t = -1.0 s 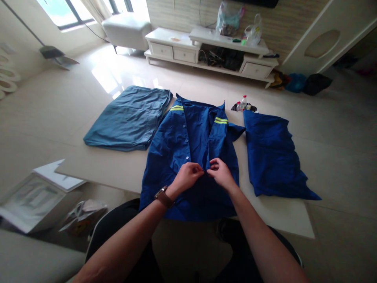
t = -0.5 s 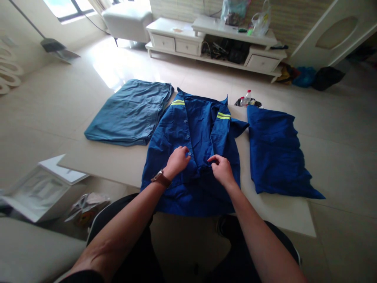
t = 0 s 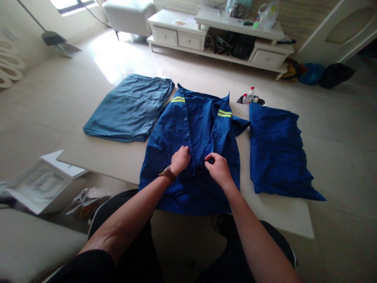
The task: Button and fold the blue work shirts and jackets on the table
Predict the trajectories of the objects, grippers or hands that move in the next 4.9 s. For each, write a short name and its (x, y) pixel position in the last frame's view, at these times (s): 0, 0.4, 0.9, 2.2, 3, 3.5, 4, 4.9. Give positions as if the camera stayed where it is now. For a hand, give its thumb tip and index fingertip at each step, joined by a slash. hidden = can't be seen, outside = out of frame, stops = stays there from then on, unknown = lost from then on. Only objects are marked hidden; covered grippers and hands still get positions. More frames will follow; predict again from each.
blue work shirt with yellow reflective stripes: (194, 149) (198, 148) (197, 151) (200, 153) (199, 154) (199, 157) (199, 158) (202, 160)
left hand: (189, 155)/(190, 153) (197, 151)/(201, 150) (189, 140)/(190, 139) (205, 155)/(204, 147) (205, 159)/(203, 149) (199, 181)/(199, 176) (196, 162)/(197, 157) (201, 157)/(204, 156)
right hand: (207, 162)/(205, 161) (211, 155)/(209, 155) (224, 152)/(222, 149) (206, 155)/(207, 155) (207, 153)/(209, 155) (212, 161)/(210, 153) (213, 160)/(206, 156) (206, 155)/(204, 155)

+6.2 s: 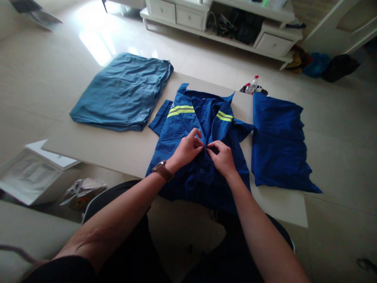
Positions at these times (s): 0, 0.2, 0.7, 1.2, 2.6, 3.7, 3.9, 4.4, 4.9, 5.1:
blue work shirt with yellow reflective stripes: (203, 153) (202, 153) (203, 154) (202, 155) (202, 156) (203, 158) (203, 159) (202, 163) (201, 160) (201, 160)
left hand: (203, 150)/(202, 140) (203, 150)/(203, 141) (202, 149)/(202, 142) (200, 150)/(202, 145) (205, 147)/(197, 143) (201, 155)/(205, 149) (198, 159)/(203, 156) (196, 166)/(198, 169) (204, 149)/(200, 151) (200, 146)/(199, 151)

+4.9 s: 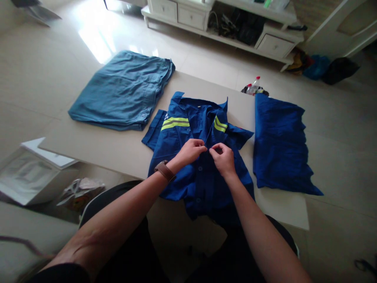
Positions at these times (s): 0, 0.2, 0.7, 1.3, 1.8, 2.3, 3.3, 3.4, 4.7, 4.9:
left hand: (207, 150)/(203, 152) (202, 147)/(201, 152) (193, 153)/(193, 151) (199, 151)/(203, 152) (200, 154)/(205, 152) (205, 151)/(204, 151) (199, 159)/(202, 158) (197, 161)/(200, 160) (197, 151)/(202, 149) (198, 152)/(202, 144)
right hand: (211, 150)/(210, 151) (210, 151)/(208, 149) (207, 150)/(206, 149) (206, 151)/(205, 151) (207, 152)/(206, 153) (206, 152)/(203, 153) (208, 151)/(208, 149) (209, 154)/(207, 149) (206, 150)/(205, 148) (203, 150)/(203, 150)

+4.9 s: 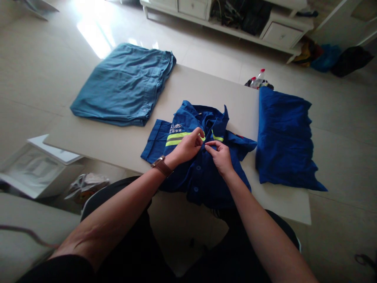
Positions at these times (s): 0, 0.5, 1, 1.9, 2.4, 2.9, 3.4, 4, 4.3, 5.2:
left hand: (200, 148)/(205, 139) (204, 147)/(205, 138) (203, 147)/(207, 139) (208, 145)/(203, 138) (204, 150)/(205, 143) (199, 160)/(202, 152) (199, 146)/(201, 137) (194, 139)/(194, 141) (191, 144)/(192, 143) (202, 143)/(206, 142)
right hand: (205, 145)/(205, 145) (207, 146)/(207, 146) (207, 145)/(207, 146) (208, 144)/(210, 146) (209, 144)/(211, 146) (208, 149)/(213, 142) (217, 145)/(220, 140) (221, 146)/(217, 144) (216, 143)/(215, 142) (210, 141)/(209, 139)

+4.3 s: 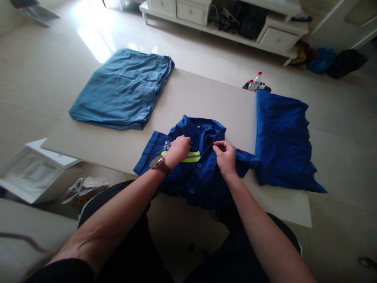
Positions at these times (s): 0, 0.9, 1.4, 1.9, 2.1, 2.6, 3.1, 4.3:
left hand: (189, 147)/(191, 145) (200, 146)/(204, 145) (201, 147)/(206, 140) (204, 147)/(207, 139) (207, 145)/(207, 139) (205, 145)/(204, 139) (207, 145)/(205, 136) (198, 145)/(197, 142)
right hand: (214, 146)/(213, 144) (208, 144)/(206, 142) (207, 148)/(207, 145) (208, 145)/(208, 145) (208, 145)/(208, 145) (213, 146)/(209, 146) stops

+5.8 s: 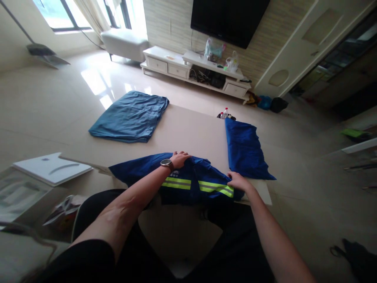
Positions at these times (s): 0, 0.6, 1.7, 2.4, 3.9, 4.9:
blue work shirt with yellow reflective stripes: (193, 181) (190, 182) (199, 182) (194, 186) (190, 192) (223, 193)
left hand: (182, 163)/(191, 157) (180, 161)/(184, 163) (189, 159)/(189, 149) (186, 152)/(186, 153) (179, 141)/(183, 139) (177, 143)/(172, 141)
right hand: (229, 184)/(228, 180) (204, 169)/(197, 164) (222, 169)/(227, 171) (220, 171)/(221, 170) (220, 170)/(222, 157) (324, 126)/(309, 120)

